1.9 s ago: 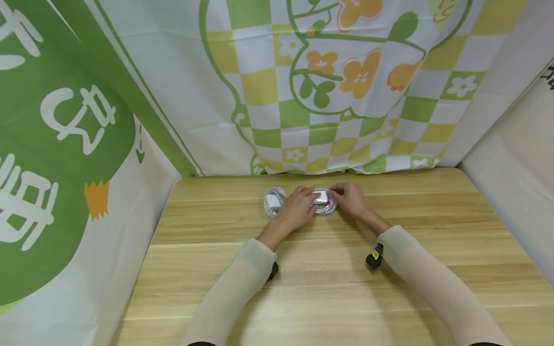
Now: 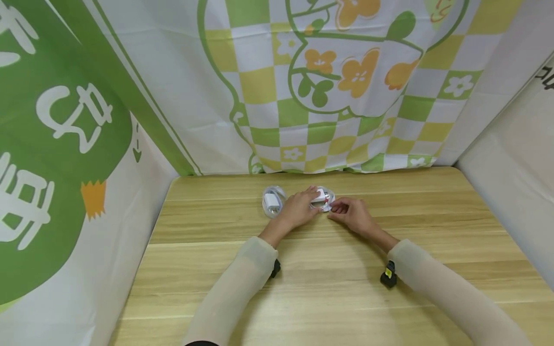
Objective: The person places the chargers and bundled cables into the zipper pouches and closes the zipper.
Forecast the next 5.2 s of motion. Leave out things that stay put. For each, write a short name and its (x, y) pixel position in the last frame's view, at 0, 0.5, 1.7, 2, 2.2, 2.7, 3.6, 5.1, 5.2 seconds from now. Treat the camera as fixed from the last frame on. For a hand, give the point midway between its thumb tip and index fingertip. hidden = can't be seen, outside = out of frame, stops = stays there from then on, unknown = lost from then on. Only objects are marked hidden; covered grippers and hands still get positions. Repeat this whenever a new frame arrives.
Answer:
right hand: (320, 210) (321, 208) (328, 203) (329, 198) (328, 195) (326, 192) (326, 201) (321, 205) (322, 203)

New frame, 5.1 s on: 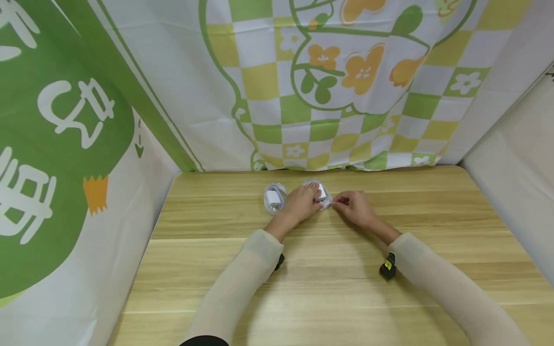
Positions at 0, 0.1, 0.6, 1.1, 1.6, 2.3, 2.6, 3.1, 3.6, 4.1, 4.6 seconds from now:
right hand: (323, 203) (324, 201) (323, 193) (319, 186) (320, 186) (325, 196) (323, 201) (321, 206) (322, 206) (324, 203) (327, 193)

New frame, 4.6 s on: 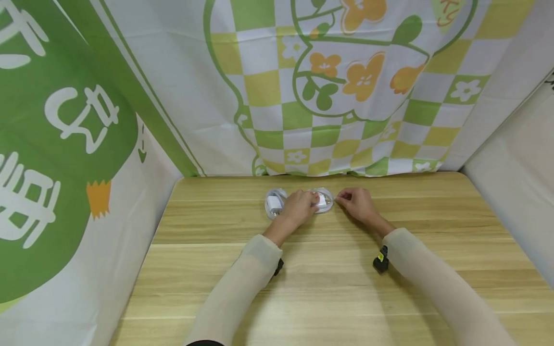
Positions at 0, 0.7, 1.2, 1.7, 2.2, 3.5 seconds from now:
right hand: (328, 198) (328, 198) (329, 204) (325, 209) stops

